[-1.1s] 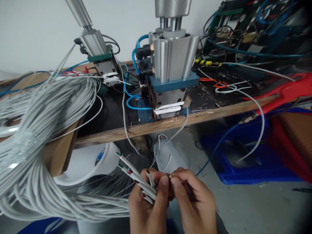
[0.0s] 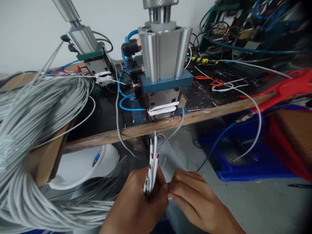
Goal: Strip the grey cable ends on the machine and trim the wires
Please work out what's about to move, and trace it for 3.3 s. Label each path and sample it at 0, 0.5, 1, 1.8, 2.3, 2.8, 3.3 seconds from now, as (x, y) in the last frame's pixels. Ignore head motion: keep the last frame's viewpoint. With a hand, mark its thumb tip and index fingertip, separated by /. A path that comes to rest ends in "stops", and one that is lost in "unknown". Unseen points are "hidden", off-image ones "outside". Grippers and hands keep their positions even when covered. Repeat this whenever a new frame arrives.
bunch of grey cables: (152, 169) (145, 173) (143, 173) (118, 137) (93, 139) (95, 134) (95, 134)
single grey cable: (168, 189) (169, 180) (166, 177) (161, 139) (162, 126) stops
left hand: (168, 184)/(162, 195) (171, 175)/(169, 182) (167, 170)/(166, 182) (148, 134)/(146, 138) (130, 124)/(132, 126) (134, 119)/(137, 121) (135, 122)/(139, 121)
right hand: (170, 189)/(169, 198) (173, 182)/(171, 191) (170, 179)/(166, 183) (166, 148)/(157, 147) (165, 127)/(157, 124) (165, 121)/(155, 115) (164, 118)/(155, 113)

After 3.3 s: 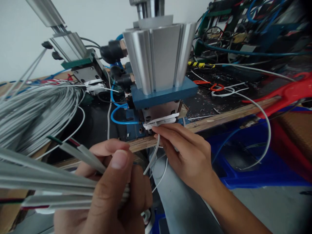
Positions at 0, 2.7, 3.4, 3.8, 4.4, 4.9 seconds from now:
bunch of grey cables: (58, 182) (120, 217) outside outside outside outside
orange-handled scissors: (211, 85) (211, 85) (211, 85) (211, 85) (209, 84) (249, 183)
single grey cable: (158, 143) (165, 212) (174, 231) (176, 232) (180, 232) (174, 222)
left hand: (125, 146)/(130, 148) outside/(169, 207) outside unknown
right hand: (163, 134)/(151, 129) outside/(163, 231) outside (221, 118)/(214, 117) (209, 79)/(221, 81) (223, 163)/(221, 166)

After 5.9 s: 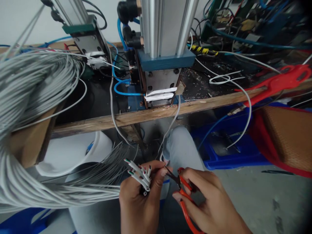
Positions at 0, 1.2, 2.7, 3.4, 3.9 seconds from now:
bunch of grey cables: (141, 177) (144, 182) (144, 181) (147, 183) (147, 181)

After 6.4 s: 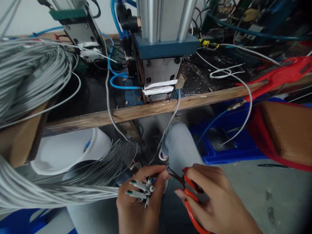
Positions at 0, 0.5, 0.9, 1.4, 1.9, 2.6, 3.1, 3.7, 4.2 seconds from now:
bunch of grey cables: (142, 190) (146, 186) (151, 169) (140, 153) (47, 200) (116, 196) (125, 178) (124, 188) (128, 194)
orange-handled scissors: (190, 193) (193, 190) (206, 74) (194, 62) stops
single grey cable: hidden hidden hidden hidden (173, 182) (157, 188) (157, 188) (157, 180) (158, 179)
left hand: (162, 170)/(166, 170) (163, 169)/(166, 169) (163, 169)/(157, 161) (152, 165)/(155, 169) (166, 168)/(154, 161) (157, 188)/(158, 196) (153, 189)/(158, 190) (155, 177)/(151, 190) (156, 178)/(154, 187)
right hand: (180, 183)/(196, 194) (184, 181)/(200, 193) (208, 76)/(219, 82) (159, 171)/(145, 173) (189, 154)/(184, 157) (159, 191)/(158, 191) (157, 190)/(160, 202) (158, 179)/(157, 194) (160, 179)/(155, 194)

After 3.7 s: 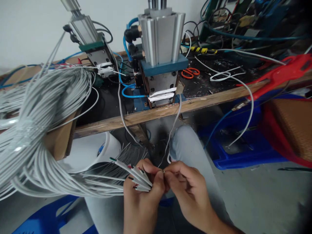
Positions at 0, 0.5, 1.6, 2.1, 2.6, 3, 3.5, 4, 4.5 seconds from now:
bunch of grey cables: (136, 176) (140, 181) (117, 135) (117, 131) (116, 127) (116, 122) (111, 123) (111, 121) (113, 119)
single grey cable: (163, 172) (164, 171) (164, 140) (157, 111) stops
left hand: (161, 168)/(158, 179) (162, 169)/(161, 178) (151, 131)/(149, 139) unknown
right hand: (164, 170)/(164, 184) (165, 170)/(162, 184) (169, 142)/(157, 135) (164, 104)/(155, 100) (164, 103)/(155, 98) (164, 103)/(154, 99) (167, 104)/(153, 99) stops

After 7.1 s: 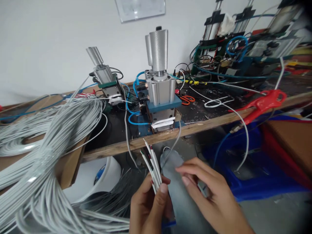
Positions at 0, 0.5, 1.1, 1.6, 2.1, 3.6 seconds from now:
bunch of grey cables: (154, 168) (149, 173) (133, 180) (136, 176) (139, 180) (146, 187)
single grey cable: hidden (178, 165) (167, 183) (168, 184) (168, 186) (170, 190)
left hand: (167, 183)/(169, 185) (163, 182)/(166, 186) (170, 173)/(165, 178) (166, 176)/(167, 181) (169, 182)/(166, 186) (171, 186)/(168, 193)
right hand: (183, 175)/(172, 169) (177, 163)/(175, 167) (167, 188)/(169, 201) (167, 190)/(173, 205) (168, 192)/(170, 208) (172, 192)/(172, 214)

